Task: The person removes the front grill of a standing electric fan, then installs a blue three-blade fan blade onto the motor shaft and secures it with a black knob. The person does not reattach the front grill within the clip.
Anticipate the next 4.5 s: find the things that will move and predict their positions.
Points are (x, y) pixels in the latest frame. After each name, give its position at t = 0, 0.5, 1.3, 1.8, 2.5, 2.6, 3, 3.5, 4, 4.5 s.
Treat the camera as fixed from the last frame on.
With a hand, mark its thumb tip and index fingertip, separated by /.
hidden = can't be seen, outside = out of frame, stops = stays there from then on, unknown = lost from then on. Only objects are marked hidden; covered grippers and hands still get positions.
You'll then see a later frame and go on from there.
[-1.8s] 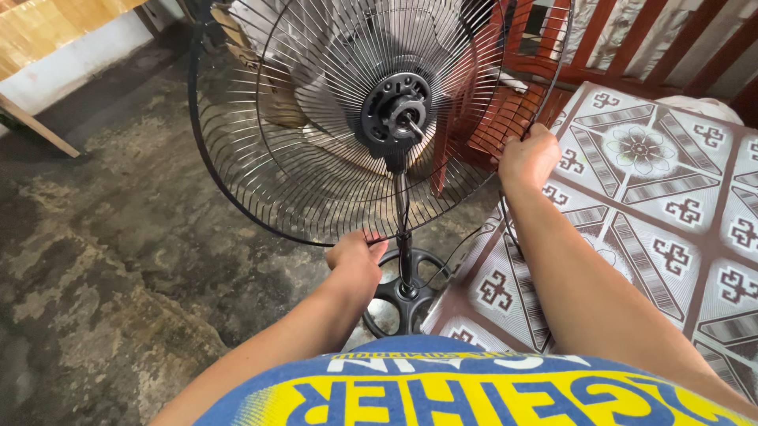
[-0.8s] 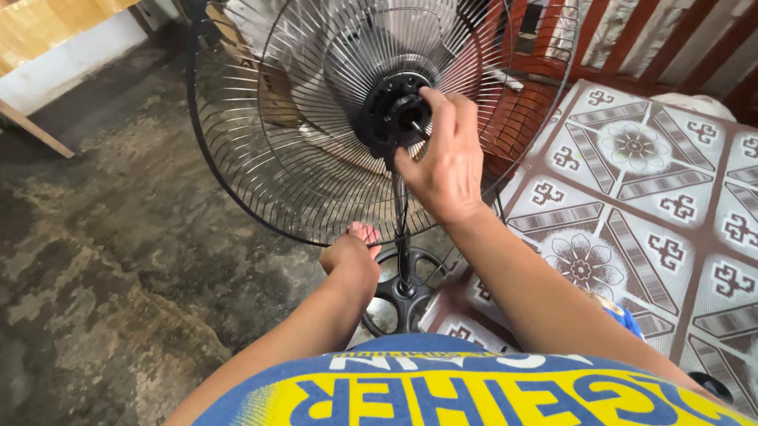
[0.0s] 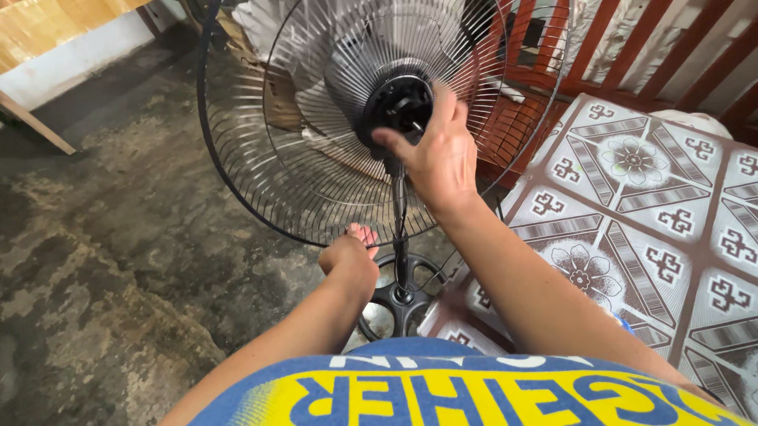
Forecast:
black wire rear fan grill: (379, 90) hidden hidden hidden (386, 81) (385, 84) (386, 84) (386, 81) (385, 79) (391, 78)
right hand: (385, 132)/(432, 101) (386, 134)/(436, 91) (388, 122)/(434, 106) (389, 118)/(441, 106) (396, 107)/(437, 109) (402, 102)/(428, 135) (394, 110)/(437, 119) (399, 100)/(434, 101) (395, 136)/(416, 90) (404, 95)/(428, 115)

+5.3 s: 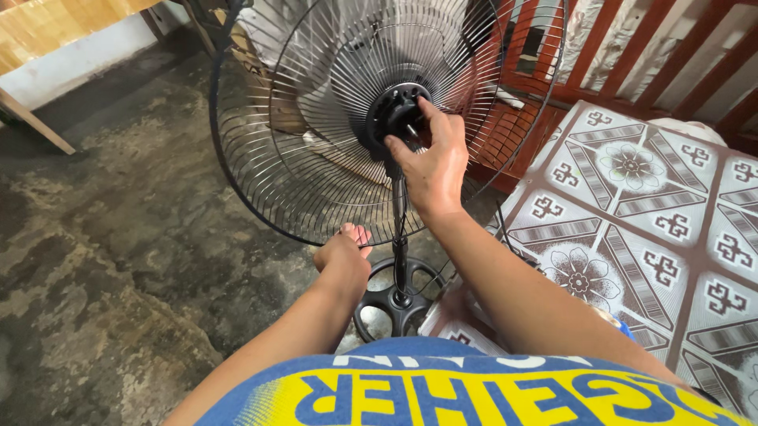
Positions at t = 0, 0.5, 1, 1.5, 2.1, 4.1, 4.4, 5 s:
right hand: (390, 142)/(423, 99) (387, 145)/(417, 94) (392, 143)/(412, 94) (387, 141)/(422, 95) (384, 141)/(417, 92) (383, 132)/(414, 86) stops

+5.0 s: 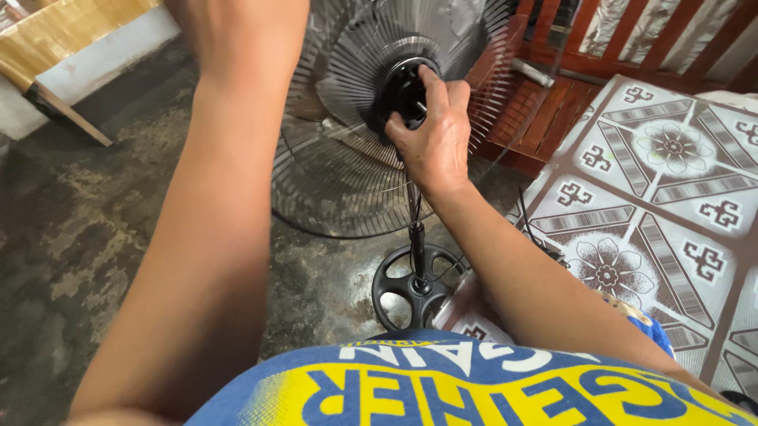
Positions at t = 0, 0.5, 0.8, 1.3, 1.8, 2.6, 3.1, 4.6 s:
right hand: (395, 118)/(426, 66) (401, 114)/(432, 65) (397, 111)/(440, 70) (393, 111)/(433, 78) (396, 114)/(429, 71) (396, 91)/(433, 88) (399, 95)/(442, 108) (389, 111)/(436, 93)

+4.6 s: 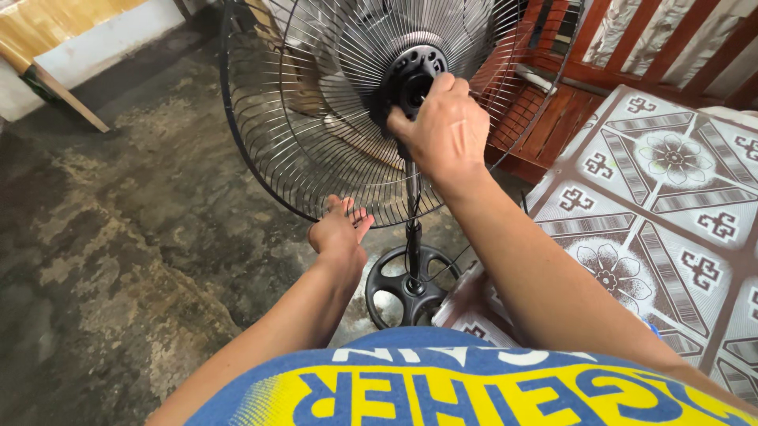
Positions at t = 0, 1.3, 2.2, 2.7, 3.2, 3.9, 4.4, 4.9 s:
black wire rear fan grill: (393, 65) (401, 64) (402, 57) (401, 58) (403, 63) (406, 65) (416, 64) (416, 60)
black plastic grill lock nut: (419, 93) (427, 95) (420, 86) (422, 92) (426, 96) stops
left hand: (333, 196)/(351, 203) (335, 196)/(352, 204) (332, 194)/(349, 202) (334, 195)/(352, 203) (335, 199)/(353, 206) (339, 198)/(352, 203) (403, 137)/(413, 89) (373, 106)/(405, 49)
right hand: (396, 108)/(443, 92) (405, 113)/(444, 90) (407, 68)/(446, 99) (422, 69)/(442, 111) (394, 113)/(450, 90) (402, 91)/(450, 101) (408, 97)/(449, 79) (407, 113)/(451, 89)

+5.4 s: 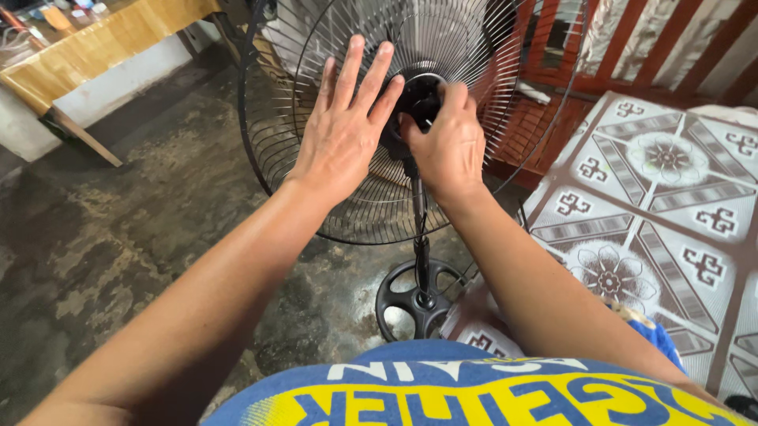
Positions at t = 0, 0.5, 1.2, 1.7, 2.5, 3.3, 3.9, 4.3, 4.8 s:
black wire rear fan grill: (409, 83) (406, 94) (412, 95) (403, 83) (401, 84) (406, 90) (413, 95) (419, 97) (421, 95)
left hand: (365, 125)/(398, 76) (378, 115)/(412, 63) (387, 109)/(423, 63) (382, 114)/(413, 62) (384, 121)/(416, 71) (384, 105)/(406, 56) (342, 31)/(352, 8) (308, 39)/outside (293, 196)/(240, 152)
right hand: (402, 118)/(440, 99) (412, 139)/(436, 99) (409, 145)/(438, 99) (402, 140)/(436, 107) (399, 139)/(437, 101) (410, 134)/(449, 116) (411, 120)/(455, 141) (414, 120)/(454, 152) (420, 116)/(457, 149)

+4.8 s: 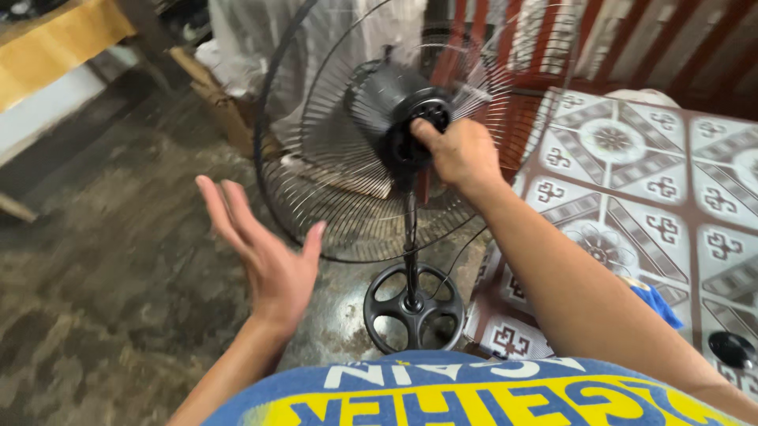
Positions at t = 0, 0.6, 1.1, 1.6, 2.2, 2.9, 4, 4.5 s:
black wire rear fan grill: (412, 106) (412, 112) (408, 109) (410, 111) (407, 110) (408, 106) (403, 114) (396, 108)
left hand: (313, 219)/(256, 181) (306, 211)/(309, 194) stops
right hand: (416, 126)/(449, 153) (412, 141)/(446, 123) (405, 154)/(427, 116) (411, 128)/(434, 134) (405, 136)/(430, 114) (414, 112)/(438, 124) (411, 122)/(435, 121) (421, 110)/(418, 133)

